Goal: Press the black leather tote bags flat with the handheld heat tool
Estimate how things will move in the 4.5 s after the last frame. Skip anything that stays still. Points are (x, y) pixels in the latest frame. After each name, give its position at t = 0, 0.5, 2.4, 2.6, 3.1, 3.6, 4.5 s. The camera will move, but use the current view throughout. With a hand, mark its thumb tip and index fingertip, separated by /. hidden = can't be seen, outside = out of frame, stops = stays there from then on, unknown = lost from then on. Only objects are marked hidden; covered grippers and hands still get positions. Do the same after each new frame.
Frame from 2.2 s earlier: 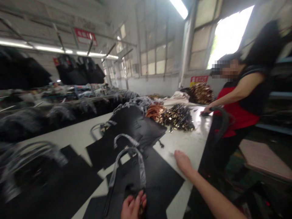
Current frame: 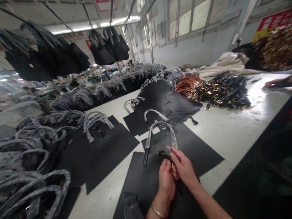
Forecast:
pink-handled thread snips: (172, 151) (173, 160) (173, 149) (174, 159) stops
right hand: (173, 154)/(170, 149) (177, 163)/(173, 158) (174, 153)/(172, 149) (178, 162)/(174, 158) (177, 163)/(173, 159) unknown

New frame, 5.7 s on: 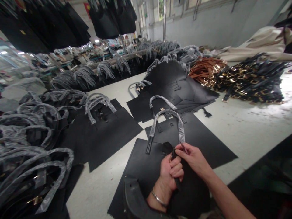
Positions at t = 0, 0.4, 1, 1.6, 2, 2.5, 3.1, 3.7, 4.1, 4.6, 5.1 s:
pink-handled thread snips: (184, 148) (187, 148) (182, 153) (181, 153) (180, 152) (225, 134) (231, 137) stops
black handheld heat tool with hose: (135, 201) (135, 201) (135, 201) (135, 201) (135, 201) (135, 201) (135, 201) (135, 201) (135, 201) (135, 201) (167, 206)
left hand: (174, 152)/(175, 158) (177, 151)/(180, 157) (174, 150)/(175, 164) (175, 150)/(175, 164) (175, 150)/(175, 164) (175, 150)/(177, 162) (172, 148)/(187, 161) (173, 149)/(183, 166) (173, 148)/(183, 165) (175, 150)/(184, 155) (185, 157)/(182, 155)
right hand: (177, 150)/(177, 152) (181, 147)/(181, 151) (187, 156)/(180, 150) (187, 155)/(180, 150) (185, 151)/(179, 147) (226, 128)/(225, 131) (182, 156)/(181, 159) (180, 154)/(180, 159) (184, 154)/(183, 160) (232, 161)/(236, 166) unknown

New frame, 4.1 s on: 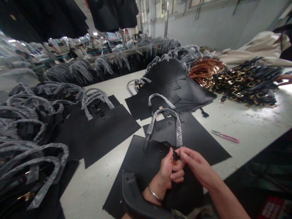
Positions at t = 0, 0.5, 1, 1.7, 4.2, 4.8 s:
black handheld heat tool with hose: (132, 197) (132, 197) (163, 199) (216, 204) hidden (228, 185)
black leather tote panel with wrapped handle: (156, 173) (156, 174) (158, 179) (153, 190) (191, 204) (185, 192)
left hand: (171, 146)/(179, 163) (172, 148)/(181, 154) (182, 155)/(179, 153) (183, 167)/(182, 158) (155, 159)/(156, 155) (181, 187)/(183, 174)
right hand: (181, 152)/(180, 158) (226, 160)/(230, 164) unknown

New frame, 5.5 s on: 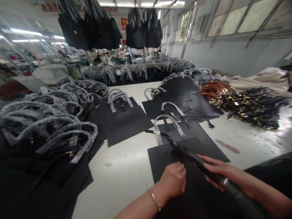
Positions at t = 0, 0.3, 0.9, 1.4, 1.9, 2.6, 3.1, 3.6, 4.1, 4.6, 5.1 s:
black handheld heat tool with hose: (201, 164) (204, 165) (195, 169) (184, 148) (193, 169) hidden hidden hidden (210, 154) (216, 143) (225, 148)
black leather tote panel with wrapped handle: (187, 178) (187, 178) (187, 178) (187, 178) (186, 174) (169, 159) (122, 125) (122, 128) stops
black leather tote panel with wrapped handle: (193, 133) (193, 133) (193, 133) (193, 133) (193, 133) (193, 133) (193, 133) (189, 151) (187, 166) stops
left hand: (186, 178)/(187, 172) (185, 178)/(187, 174) (187, 188)/(186, 187) (185, 182)/(187, 182) (161, 149)/(158, 145) (151, 134)/(153, 132) (131, 108)/(129, 103) (175, 138)/(171, 129) (172, 154)/(169, 142) stops
right hand: (201, 163)/(195, 156) (205, 164)/(199, 157) (200, 166)/(192, 160) (187, 150)/(180, 143) (198, 175)/(193, 176) unknown

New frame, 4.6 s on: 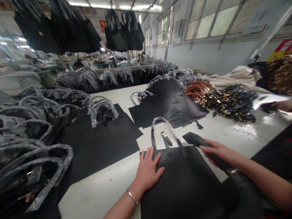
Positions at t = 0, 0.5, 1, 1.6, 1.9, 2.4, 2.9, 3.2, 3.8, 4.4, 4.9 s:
black handheld heat tool with hose: (208, 150) (217, 153) (213, 143) (187, 167) (171, 158) (167, 159) (156, 157) (166, 157) (159, 174) (165, 174) (158, 152)
black leather tote panel with wrapped handle: (182, 185) (182, 185) (182, 185) (180, 187) (175, 182) (175, 182) (171, 181) (172, 183) (166, 187) stops
left hand: (164, 168)/(161, 153) (164, 167)/(161, 153) (164, 168)/(161, 153) (161, 182)/(163, 172) (161, 183)/(162, 172) (162, 184)/(161, 174) (162, 183)/(161, 174) (165, 186)/(163, 172) (172, 192)/(171, 187) (170, 194)/(169, 191) (152, 179)/(155, 176)
right hand: (198, 147)/(197, 146) (208, 147)/(204, 147) (204, 140)/(203, 138) (180, 169)/(175, 155) (164, 159)/(162, 152) (155, 161)/(154, 153) (148, 159)/(147, 150) (155, 160)/(157, 148) (147, 179)/(150, 165) (149, 176)/(153, 163) (149, 158)/(151, 145)

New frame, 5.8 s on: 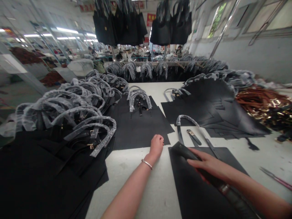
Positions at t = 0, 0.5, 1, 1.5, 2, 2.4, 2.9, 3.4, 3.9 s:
black handheld heat tool with hose: (197, 162) (188, 147) (199, 166) (209, 181) (206, 182) (197, 176) (187, 156) (203, 163) (192, 159)
black leather tote panel with wrapped handle: (210, 184) (202, 174) (224, 179) (230, 183) (223, 182) stops
left hand: (162, 138)/(164, 141) (164, 143)/(165, 140) (184, 180)/(188, 177) (176, 161)/(175, 160) (185, 180)/(186, 179) (193, 198)/(194, 191) (191, 196)/(194, 192) (180, 171)/(179, 163) (175, 163)/(163, 144)
right hand: (186, 159)/(184, 149) (180, 145)/(178, 139) (190, 162)/(187, 150) (202, 182)/(195, 163) (199, 184)/(191, 164) (189, 177)/(183, 161) (176, 153)/(176, 149) (195, 163)/(190, 150) (183, 155)/(179, 147)

